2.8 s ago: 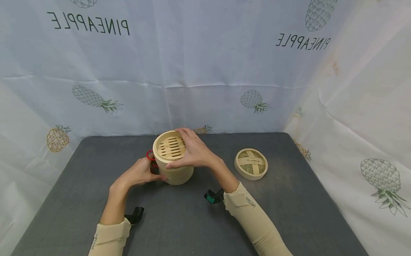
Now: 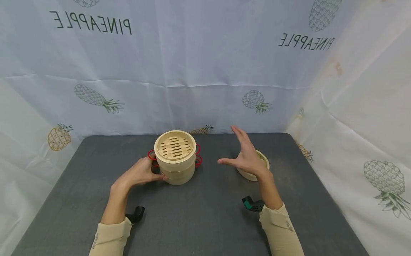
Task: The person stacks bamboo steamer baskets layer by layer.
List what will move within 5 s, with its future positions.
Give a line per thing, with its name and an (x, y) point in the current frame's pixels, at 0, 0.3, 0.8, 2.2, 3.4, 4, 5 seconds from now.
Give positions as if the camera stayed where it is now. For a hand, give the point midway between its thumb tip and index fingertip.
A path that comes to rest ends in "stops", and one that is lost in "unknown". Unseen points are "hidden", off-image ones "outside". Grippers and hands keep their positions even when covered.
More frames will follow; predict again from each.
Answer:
woven bamboo steamer lid: (254, 164) (254, 164) (254, 164) (252, 164) (251, 163) (250, 159) (248, 154)
right hand: (224, 144) (231, 143) (243, 145) (254, 161) (254, 160) (254, 157) (252, 151)

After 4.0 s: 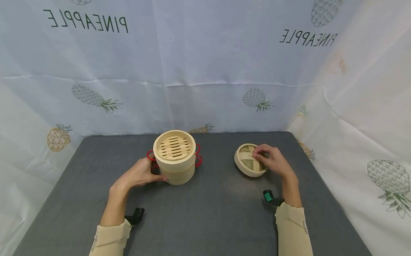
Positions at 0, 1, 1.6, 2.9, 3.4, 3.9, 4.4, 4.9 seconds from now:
woven bamboo steamer lid: (251, 159) (248, 154) (244, 145) (220, 134) (210, 132) (202, 133) (192, 135) (184, 137)
right hand: (254, 156) (253, 150) (247, 141) (222, 129) (211, 127) (202, 127) (192, 128) (184, 131)

